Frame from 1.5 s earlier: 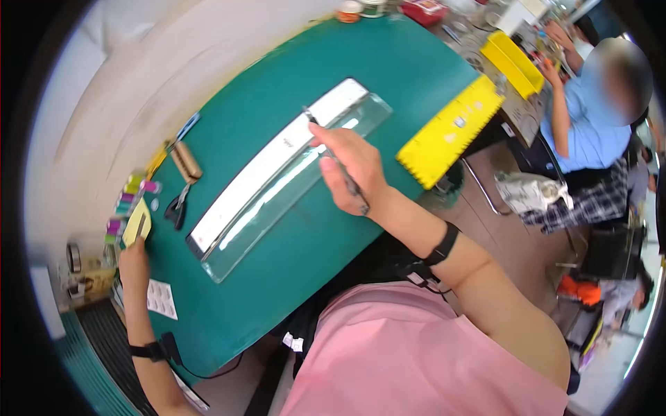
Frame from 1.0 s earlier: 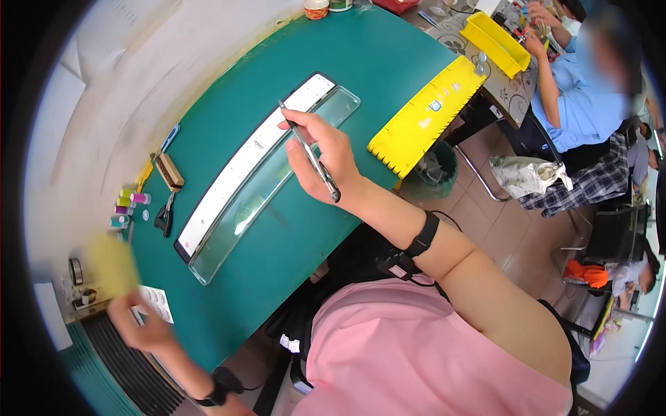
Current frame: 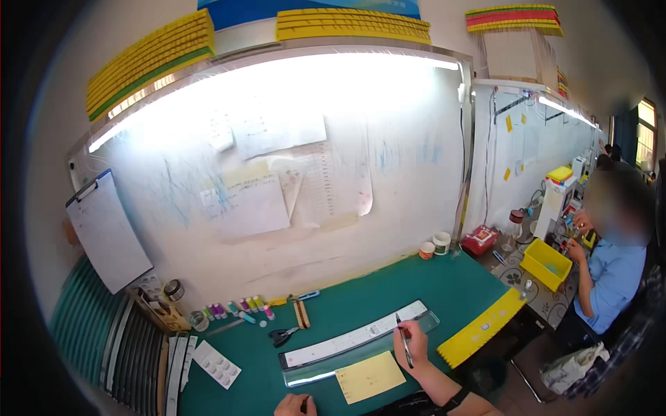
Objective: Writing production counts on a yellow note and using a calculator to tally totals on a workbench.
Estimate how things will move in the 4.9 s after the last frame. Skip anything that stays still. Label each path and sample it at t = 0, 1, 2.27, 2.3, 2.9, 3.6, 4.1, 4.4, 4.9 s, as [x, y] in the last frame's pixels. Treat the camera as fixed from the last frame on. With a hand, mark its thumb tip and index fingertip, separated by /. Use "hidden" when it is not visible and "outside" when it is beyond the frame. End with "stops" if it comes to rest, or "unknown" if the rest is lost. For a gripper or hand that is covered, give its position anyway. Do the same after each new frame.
clear pen with black grip: [405, 342] [404, 334] [407, 328] [411, 333] [422, 337] [415, 358] [419, 358] stops
left hand: [309, 399]/[306, 399] [313, 394]/[310, 391] [316, 397]/[313, 394] [315, 396]/[312, 393] [387, 411]/[394, 391] [394, 414]/[398, 392] unknown
right hand: [395, 331]/[400, 325] [398, 328]/[398, 320] [402, 327]/[404, 320] [403, 325]/[405, 318] [413, 319]/[403, 322] [385, 358]/[402, 366] [393, 355]/[406, 366] stops

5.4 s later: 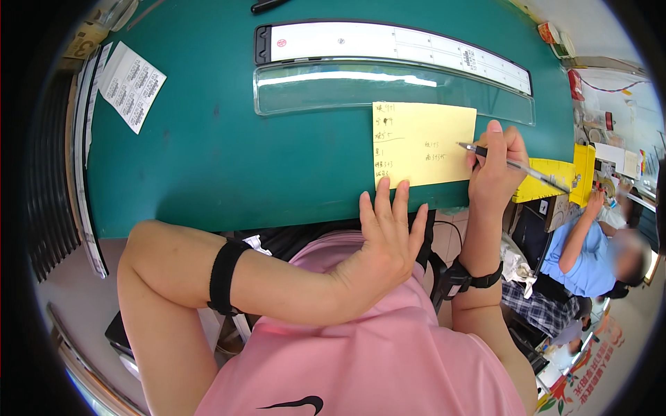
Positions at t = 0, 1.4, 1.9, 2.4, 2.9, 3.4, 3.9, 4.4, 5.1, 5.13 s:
yellow paper note: [425, 145] [425, 145] [425, 146] [427, 145] [427, 143] [426, 147] [423, 147] [423, 146] [425, 161] [424, 160]
clear pen with black grip: [515, 164] [473, 183] [474, 182] [479, 205] [542, 181] [526, 177] [530, 177] [529, 176] [533, 167] [533, 164]
left hand: [390, 240]/[412, 204] [395, 228]/[396, 203] [394, 229]/[396, 202] [397, 230]/[416, 195] [396, 231]/[419, 197] [390, 228]/[418, 197] [390, 227]/[416, 196] [390, 228]/[417, 197] [397, 243]/[419, 212] [396, 243]/[418, 212]
right hand: [487, 122]/[493, 155] [430, 137]/[445, 176] [430, 136]/[443, 174] [456, 148]/[460, 183] [533, 127]/[523, 153] [525, 126]/[513, 139] [529, 127]/[515, 141] [532, 125]/[519, 142] [526, 113]/[515, 132] [515, 110]/[507, 131]

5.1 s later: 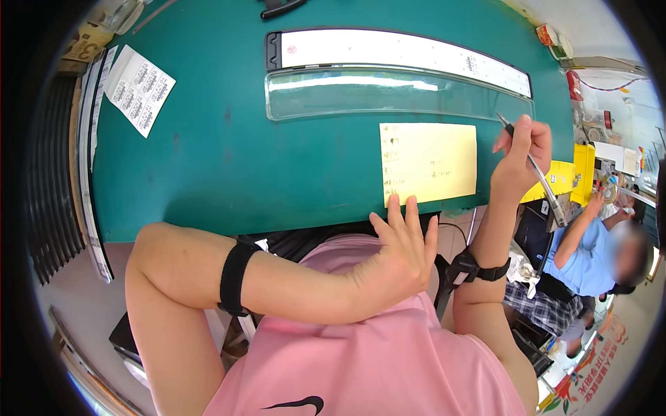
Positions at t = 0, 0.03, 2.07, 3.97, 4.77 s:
yellow paper note: [430, 163] [429, 162] [419, 164] [423, 135] [423, 135]
clear pen with black grip: [534, 166] [533, 164] [471, 147] [482, 73] [487, 69]
left hand: [404, 244]/[425, 213] [404, 244]/[424, 213] [408, 242]/[424, 212] [86, 225]/[77, 220] [80, 226]/[63, 226]
right hand: [526, 115]/[516, 134] [515, 112]/[508, 133] [421, 118]/[445, 141] [450, 58]/[459, 63] [458, 48]/[465, 58]

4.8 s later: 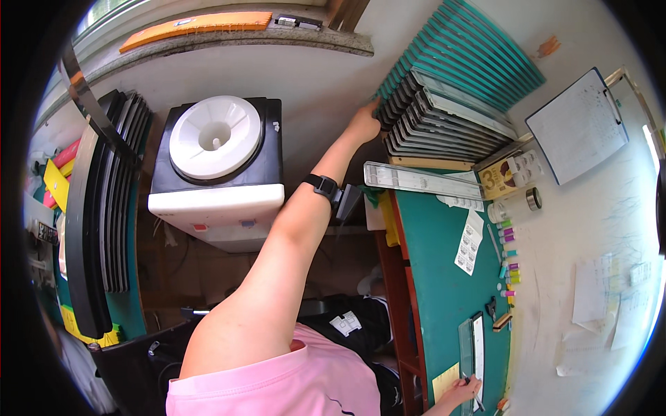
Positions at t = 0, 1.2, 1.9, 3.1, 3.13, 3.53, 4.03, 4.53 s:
left hand: [375, 123]/[379, 96] [383, 109]/[389, 79] [369, 121]/[368, 102] [378, 119]/[383, 90] [378, 119]/[383, 88] [384, 117]/[389, 84] [388, 116]/[391, 80] [396, 112]/[399, 74]

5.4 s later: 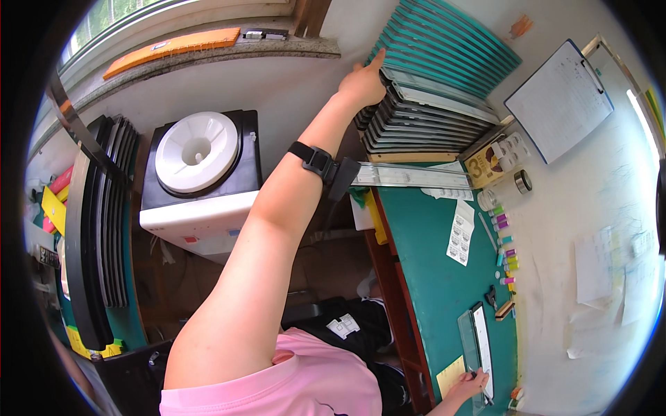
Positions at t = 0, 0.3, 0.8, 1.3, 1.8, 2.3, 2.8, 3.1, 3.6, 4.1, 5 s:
clear pen with black grip: [480, 385] [478, 386] [475, 387] [467, 388] [467, 389] [467, 388] [466, 391] [465, 385] [476, 388] [484, 382] [473, 387]
left hand: [375, 88]/[379, 49] [376, 79]/[382, 40] [370, 69]/[379, 30] [369, 58]/[381, 17] [375, 49]/[386, 8] [383, 37]/outside [387, 26]/outside [382, 13]/outside [393, 129]/[425, 70] [311, 254]/[340, 226] [441, 339]/[448, 344]
right hand: [486, 370]/[480, 374] [485, 371]/[479, 373] [479, 371]/[473, 380] [472, 372]/[467, 381] [471, 372]/[467, 381] [471, 371]/[466, 381] [471, 374]/[465, 383] [472, 370]/[465, 382] [480, 372]/[475, 383] [487, 368]/[481, 379] [474, 364]/[467, 377]

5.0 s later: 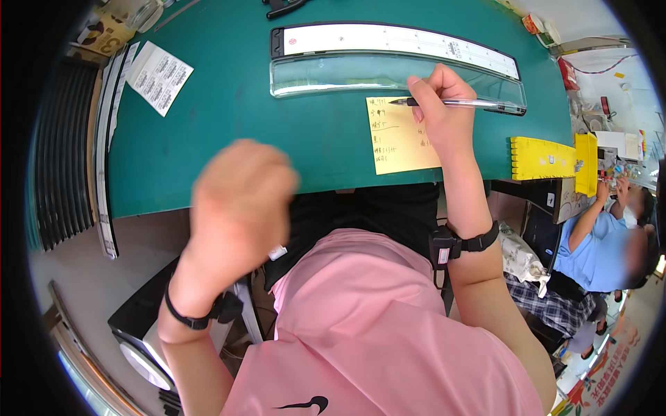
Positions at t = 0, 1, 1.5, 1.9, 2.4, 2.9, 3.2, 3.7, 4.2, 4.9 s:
clear pen with black grip: [458, 103] [458, 125] [449, 114] [448, 111] [456, 123] [456, 122] [461, 121] [461, 122] [461, 115] [489, 164]
left hand: [267, 191]/[277, 188] [409, 219]/[404, 213] [408, 227]/[407, 218] [390, 205]/[397, 169] [393, 207]/[393, 181] [395, 208]/[394, 181] [395, 208]/[396, 178] [396, 208]/[397, 177] [395, 205]/[402, 168] [391, 188]/[408, 158]
right hand: [407, 78]/[428, 101] [409, 97]/[434, 123] [401, 86]/[425, 110] [395, 83]/[426, 112] [413, 90]/[433, 118] [410, 91]/[431, 118] [416, 89]/[436, 119] [416, 90]/[437, 119] [421, 82]/[442, 115] [485, 138]/[495, 130]

